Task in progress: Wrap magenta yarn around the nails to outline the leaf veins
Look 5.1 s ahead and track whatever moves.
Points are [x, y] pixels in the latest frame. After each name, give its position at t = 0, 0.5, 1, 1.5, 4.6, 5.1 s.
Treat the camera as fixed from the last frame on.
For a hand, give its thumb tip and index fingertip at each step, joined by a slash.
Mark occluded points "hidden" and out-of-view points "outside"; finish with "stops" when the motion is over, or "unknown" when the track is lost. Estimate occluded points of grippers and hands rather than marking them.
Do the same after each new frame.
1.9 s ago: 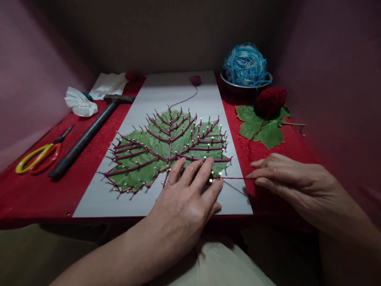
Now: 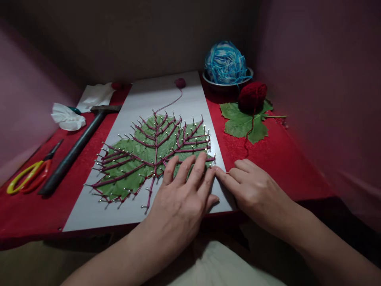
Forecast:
hammer with dark handle: [80, 144] [80, 144] [80, 144] [80, 144] [178, 201] [183, 198]
magenta-red yarn strand: [214, 167] [218, 156] [211, 160] [215, 162] [217, 163] [218, 164]
left hand: [216, 194]/[216, 169] [216, 194]/[214, 171] [215, 194]/[212, 170] [201, 198]/[209, 176] [144, 270]/[159, 230] [140, 268]/[150, 230]
right hand: [228, 180]/[215, 170] [225, 154]/[225, 160] [216, 159]/[217, 168] [225, 167]/[218, 168] [225, 165]/[214, 166] [224, 165]/[215, 165]

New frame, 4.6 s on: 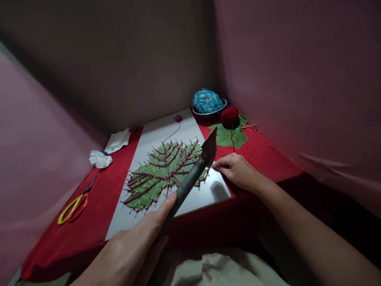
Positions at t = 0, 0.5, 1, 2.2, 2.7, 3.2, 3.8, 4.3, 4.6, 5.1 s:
hammer with dark handle: [186, 188] [189, 188] [188, 186] hidden [99, 172] [113, 167] [112, 179] stops
magenta-red yarn strand: [213, 167] [214, 167] [213, 166] [212, 166] [212, 168] [212, 167] [215, 163] [205, 156] [201, 156] [201, 157]
left hand: [170, 232]/[176, 206] [168, 233]/[171, 210] [168, 226]/[179, 195] unknown
right hand: [218, 167]/[211, 169] [218, 167]/[212, 168] [218, 167]/[211, 169] [218, 168]/[212, 170] [215, 171]/[213, 171] [216, 168]/[213, 170] [220, 161]/[218, 164] [208, 152]/[211, 158] stops

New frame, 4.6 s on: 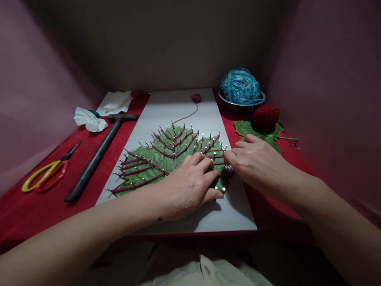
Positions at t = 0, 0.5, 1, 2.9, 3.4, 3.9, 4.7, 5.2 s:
magenta-red yarn strand: [225, 160] [225, 162] [225, 164] [223, 159] [220, 161] [216, 164] [227, 169] [233, 167]
left hand: [225, 196]/[220, 178] [225, 197]/[217, 179] [225, 198]/[215, 179] [224, 197]/[213, 180] [225, 196]/[213, 181] [222, 196]/[212, 183] [226, 190]/[221, 168] [229, 192]/[224, 174]

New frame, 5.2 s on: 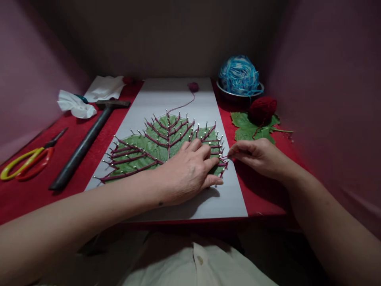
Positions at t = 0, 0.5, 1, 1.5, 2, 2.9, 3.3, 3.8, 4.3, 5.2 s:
magenta-red yarn strand: [227, 157] [221, 145] [225, 156] [226, 153] [222, 141] [225, 146] [223, 147] [224, 145] [218, 141] [224, 147]
left hand: [223, 181]/[218, 163] [223, 181]/[218, 163] [221, 176]/[217, 158] [222, 169]/[221, 153] [219, 170]/[220, 154] [216, 168]/[220, 153] [216, 165]/[219, 150] [215, 167]/[218, 149] stops
right hand: [234, 154]/[228, 157] [225, 141]/[225, 142] [231, 155]/[226, 159] [235, 152]/[227, 154] [228, 137]/[227, 142] [226, 145]/[226, 150] [225, 148]/[224, 147] [228, 143]/[224, 144] [221, 137]/[221, 140] [233, 150]/[223, 149]

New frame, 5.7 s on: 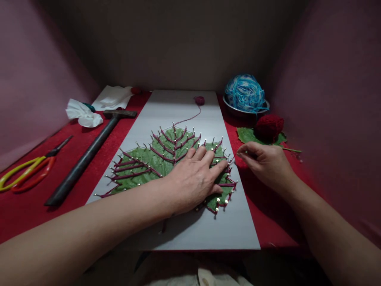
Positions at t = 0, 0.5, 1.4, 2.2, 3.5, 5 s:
magenta-red yarn strand: [236, 156] [224, 154] [232, 159] [231, 159] [229, 153] [230, 161]
left hand: [222, 189]/[226, 164] [223, 188]/[220, 168] [226, 186]/[226, 158] [226, 186]/[225, 163] [223, 187]/[226, 161] [139, 119]/[140, 118]
right hand: [241, 153]/[238, 155] [227, 153]/[229, 157] [232, 159]/[235, 163] [231, 162]/[235, 161] [233, 151]/[230, 155] [232, 163]/[231, 165]

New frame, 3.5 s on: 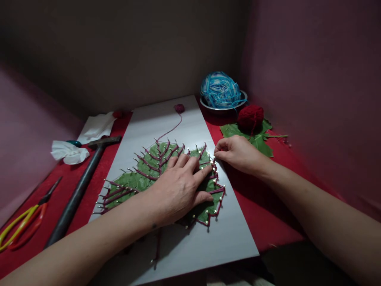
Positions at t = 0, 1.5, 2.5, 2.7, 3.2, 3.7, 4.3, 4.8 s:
magenta-red yarn strand: [215, 156] [216, 165] [216, 155] [213, 152] [205, 153] [210, 154] [210, 156] [214, 152]
left hand: [212, 196]/[213, 167] [119, 146]/[122, 142] [122, 148]/[126, 147] stops
right hand: [218, 154]/[216, 158] [218, 167]/[219, 169] [215, 154]/[219, 156] [214, 150]/[216, 151] [203, 154]/[209, 157] [208, 154]/[212, 156] [208, 158]/[212, 153] [212, 150]/[218, 151]

